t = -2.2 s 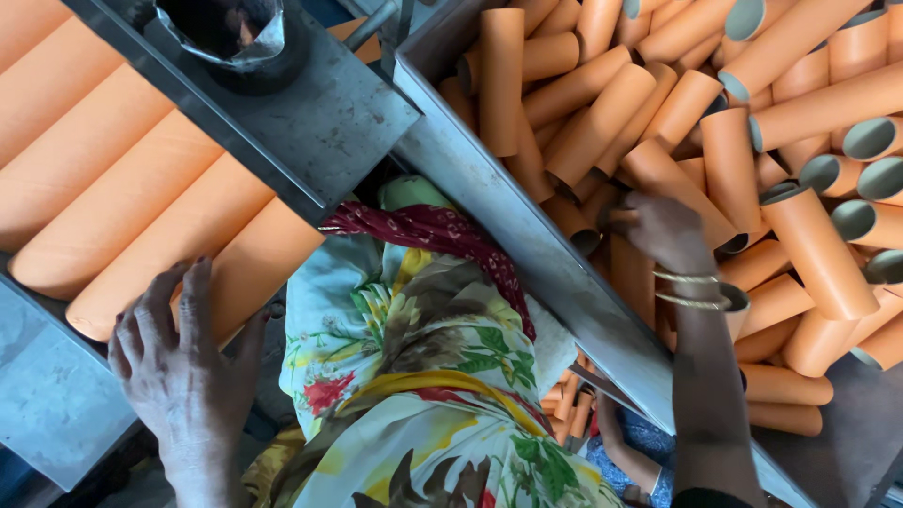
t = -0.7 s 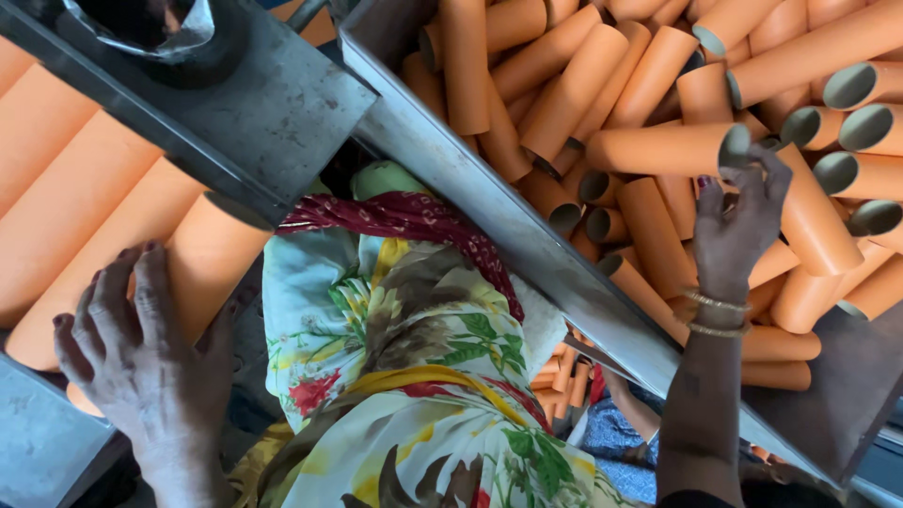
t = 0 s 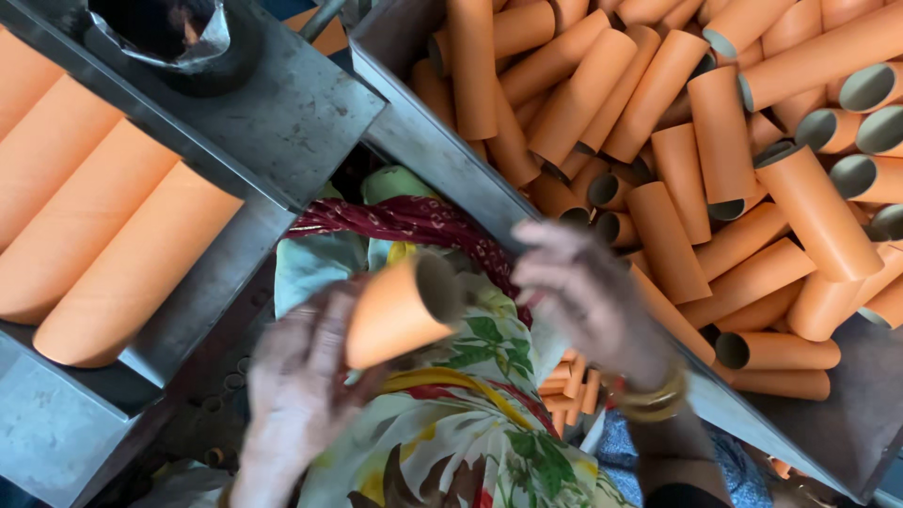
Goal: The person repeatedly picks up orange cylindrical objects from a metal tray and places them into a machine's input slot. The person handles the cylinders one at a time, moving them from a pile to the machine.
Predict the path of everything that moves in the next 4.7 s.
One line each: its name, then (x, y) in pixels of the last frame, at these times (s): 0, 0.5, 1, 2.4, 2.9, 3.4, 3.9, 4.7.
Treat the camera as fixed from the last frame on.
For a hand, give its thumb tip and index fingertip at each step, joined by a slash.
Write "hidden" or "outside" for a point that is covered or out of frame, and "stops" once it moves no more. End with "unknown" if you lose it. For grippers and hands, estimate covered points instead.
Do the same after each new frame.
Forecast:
orange cardboard tube: (399, 310) (190, 309) (166, 292) outside stops
orange cardboard tube: hidden (811, 218) (670, 155) (57, 388) (33, 351) (39, 362) (50, 368) outside
left hand: (379, 358)/(342, 281) (234, 329)/(167, 274) (184, 321)/(121, 269) (168, 353)/(45, 316) (167, 312)/(16, 243) (159, 300)/(7, 236) (145, 291)/outside (21, 322)/outside
right hand: (524, 289)/(523, 267) (646, 302)/(639, 276) (666, 207)/(677, 181) (308, 292)/(282, 246) (365, 249)/(338, 224) (417, 48)/outside (431, 14)/outside (501, 101)/(503, 49)

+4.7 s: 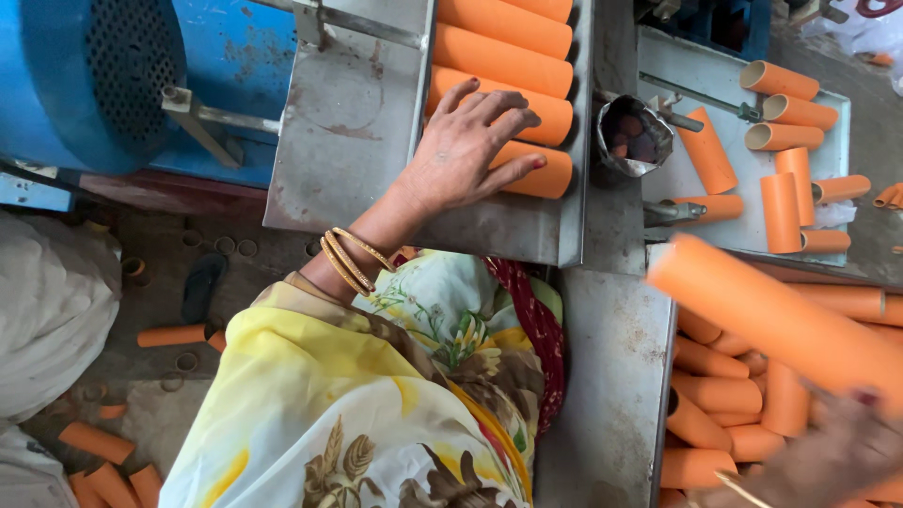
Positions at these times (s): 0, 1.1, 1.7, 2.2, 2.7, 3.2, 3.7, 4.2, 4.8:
orange cardboard tube: (501, 164) (501, 107) (501, 107) (501, 107) (501, 107) hidden hidden hidden hidden
orange cardboard tube: (783, 325) (506, 167) (502, 144) (519, 16) stops
orange cardboard tube: hidden hidden (759, 427) (602, 318) (504, 140) (517, 99) stops
orange cardboard tube: hidden hidden hidden hidden (710, 387) (809, 351) (580, 167) (542, 145) (549, 142)
orange cardboard tube: hidden hidden hidden hidden hidden hidden hidden (702, 352) (741, 374)
left hand: (540, 165)/(530, 119) (493, 197)/(508, 133) (502, 197)/(519, 128) (531, 306)/(598, 256) (476, 156)/(500, 108) (553, 285)/(604, 211) (514, 193)/(552, 134) (497, 176)/(521, 119) (508, 170)/(530, 120)
right hand: (813, 369)/(833, 353) (674, 390)/(686, 377) (749, 393)/(768, 386) (680, 351)/(697, 326) (698, 390)/(713, 372) (797, 413)/(822, 404) (714, 349)/(745, 326) (722, 364)/(747, 363) (765, 403)/(795, 391)

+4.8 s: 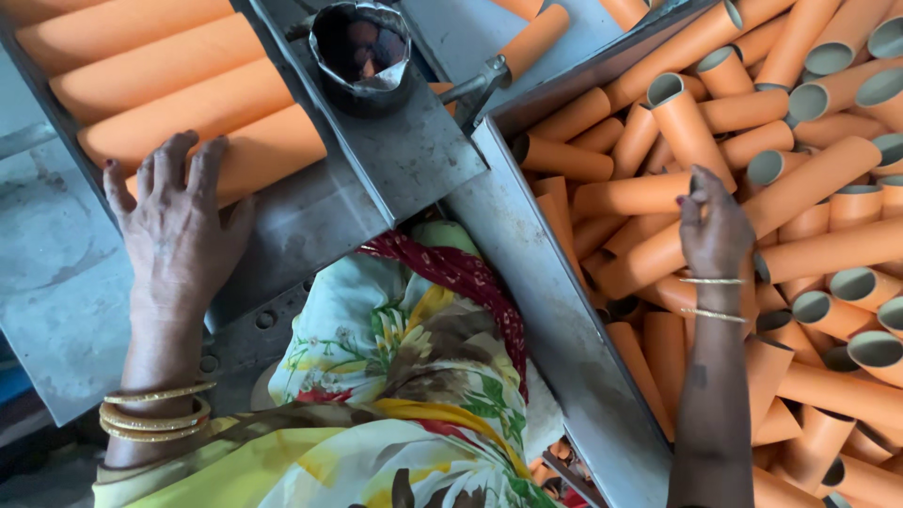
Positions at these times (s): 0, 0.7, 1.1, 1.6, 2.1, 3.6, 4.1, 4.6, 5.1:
orange cardboard tube: (233, 161) (211, 97) (211, 97) (211, 97) (211, 97) (211, 97) hidden hidden hidden
orange cardboard tube: (635, 195) (443, 253) (255, 154) (249, 126) (249, 126) (249, 126) (249, 126) hidden hidden
orange cardboard tube: (649, 261) (514, 324) (514, 308) (406, 226) (254, 159) (225, 110) stops
orange cardboard tube: hidden hidden hidden hidden hidden (371, 175) (442, 112) stops
orange cardboard tube: hidden hidden hidden hidden hidden (568, 203) (499, 257) (292, 177) (273, 166)
left hand: (250, 203)/(213, 148) (412, 290)/(418, 191) (280, 193)/(240, 103) (384, 279)/(379, 186) (259, 202)/(227, 131) (314, 227)/(313, 138) (422, 320)/(425, 213) (282, 230)/(275, 143) (257, 210)/(236, 147)
right hand: (685, 197)/(702, 168) (531, 279)/(520, 271) (542, 256)/(518, 249) (563, 222)/(553, 198) (544, 199)/(559, 182) (569, 301)/(597, 244) (525, 358)/(529, 312) (728, 327)/(787, 312) (711, 321)/(724, 314)

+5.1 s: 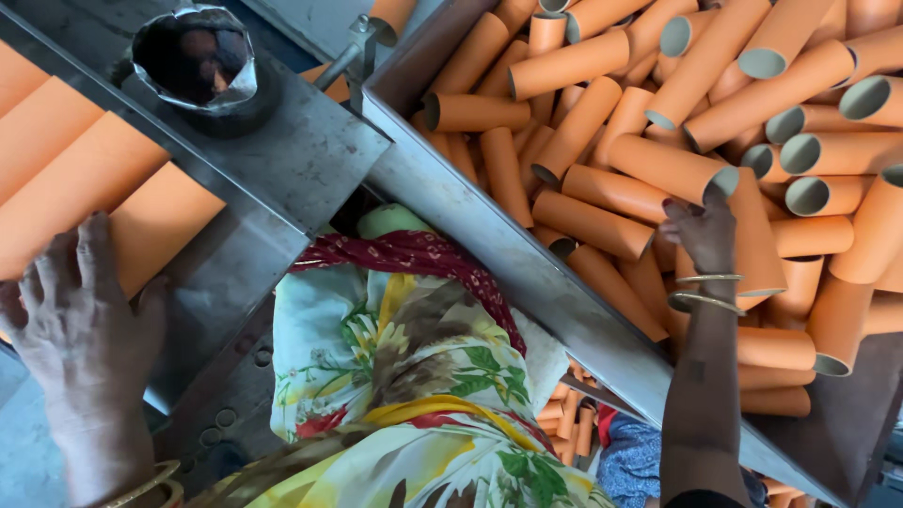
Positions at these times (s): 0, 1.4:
orange cardboard tube: (138, 243) (36, 215)
orange cardboard tube: (672, 169) (110, 249)
orange cardboard tube: (621, 195) (421, 279)
left hand: (153, 289)/(89, 240) (194, 297)/(113, 234)
right hand: (669, 202)/(681, 189) (471, 301)/(459, 295)

